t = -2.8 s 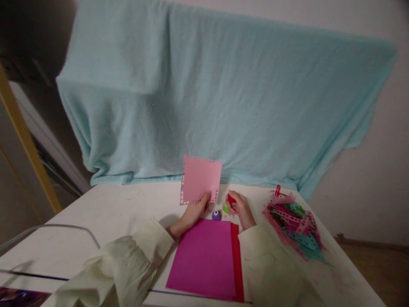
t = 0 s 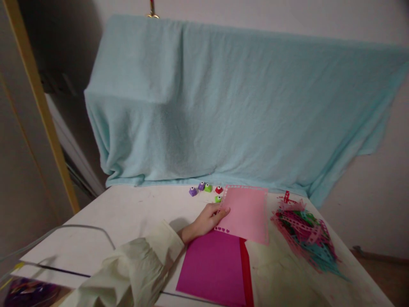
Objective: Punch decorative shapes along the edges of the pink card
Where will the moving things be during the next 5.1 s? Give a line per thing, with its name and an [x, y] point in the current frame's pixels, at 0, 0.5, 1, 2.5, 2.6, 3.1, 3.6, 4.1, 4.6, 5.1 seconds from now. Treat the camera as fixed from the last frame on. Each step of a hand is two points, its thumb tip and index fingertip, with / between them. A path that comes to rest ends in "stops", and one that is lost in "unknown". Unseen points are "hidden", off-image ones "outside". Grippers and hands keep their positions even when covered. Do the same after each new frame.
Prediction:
pink card with punched edges: [243, 213] [227, 187] [223, 182] [227, 182] [227, 182] [188, 172] [196, 176] [202, 178] [206, 179] [212, 181]
purple craft punch: [224, 220] [224, 220] [224, 220] [224, 220] [224, 220] [224, 220] [224, 220] [224, 220] [224, 220] [239, 202]
left hand: [229, 210]/[225, 221] [216, 193]/[221, 204] [214, 191]/[220, 199] [220, 195]/[221, 205] [222, 197]/[221, 206] [196, 185]/[199, 193] [209, 190]/[209, 200] [214, 195]/[211, 208] unknown

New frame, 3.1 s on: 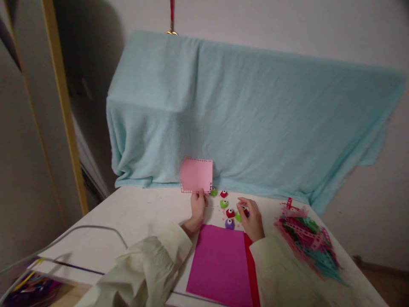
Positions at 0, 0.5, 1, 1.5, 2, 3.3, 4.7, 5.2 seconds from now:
pink card with punched edges: [196, 176] [204, 179] [209, 182] [214, 184] [219, 185] [222, 185] [228, 188] [226, 188]
purple craft punch: [230, 224] [230, 224] [230, 224] [230, 224] [245, 207] [249, 208] [259, 203] [257, 203]
left hand: [203, 188]/[206, 197] [216, 194]/[216, 203] [221, 199]/[217, 211] unknown
right hand: [240, 206]/[239, 200] [242, 218]/[238, 207] [240, 219]/[239, 211] [227, 227]/[229, 220] [243, 210]/[245, 203] [246, 210]/[248, 201] [256, 207]/[258, 199] [257, 204]/[258, 196]

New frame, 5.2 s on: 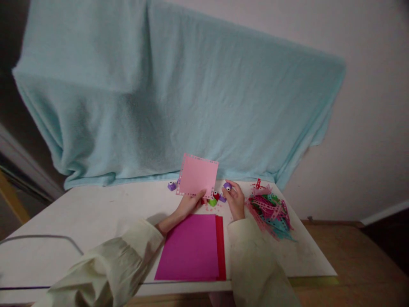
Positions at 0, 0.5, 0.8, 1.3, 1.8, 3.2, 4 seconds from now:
pink card with punched edges: [197, 176] [199, 175] [199, 177] [198, 176] [202, 177] [205, 179] [204, 180]
purple craft punch: [228, 187] [226, 186] [223, 185] [224, 190] [217, 195] [214, 197] [213, 198]
left hand: [205, 190]/[204, 203] [206, 191]/[202, 202] [207, 192]/[205, 191] [205, 191]/[203, 199] [207, 192]/[208, 191] [210, 195]/[211, 193] [209, 196]/[210, 190]
right hand: [226, 188]/[228, 181] [227, 187]/[227, 180] [223, 185]/[221, 185] [226, 186]/[224, 191] [218, 190]/[216, 194] [215, 193]/[212, 195] [212, 194]/[210, 194]

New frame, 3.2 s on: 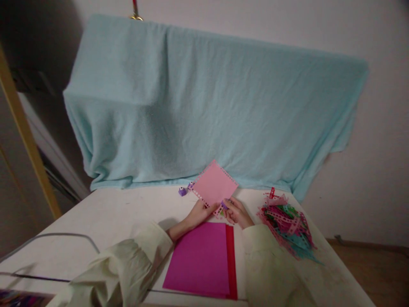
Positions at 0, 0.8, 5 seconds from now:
pink card with punched edges: [215, 186] [213, 187] [195, 182]
purple craft punch: [224, 205] [223, 206] [216, 222]
left hand: [220, 202]/[221, 200] [219, 204]/[220, 197] [207, 196]/[206, 191]

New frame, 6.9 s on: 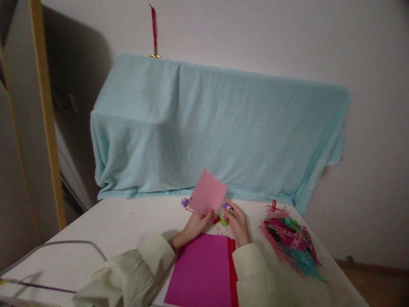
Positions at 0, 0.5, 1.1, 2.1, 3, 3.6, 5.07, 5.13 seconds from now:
purple craft punch: [228, 207] [225, 209] [223, 213] [222, 218] [222, 216] [223, 215] stops
left hand: [213, 210]/[215, 208] [213, 209]/[215, 213] [214, 212]/[216, 215] [217, 218]/[223, 222] [214, 211]/[217, 210] [217, 213]/[222, 213] [213, 208]/[214, 212] [213, 208]/[214, 212]
right hand: [226, 210]/[227, 200] [230, 207]/[226, 208] [225, 210]/[222, 212] [222, 213]/[220, 216] [224, 210]/[221, 214] [223, 210]/[222, 214] [229, 206]/[222, 217] [229, 206]/[222, 218]

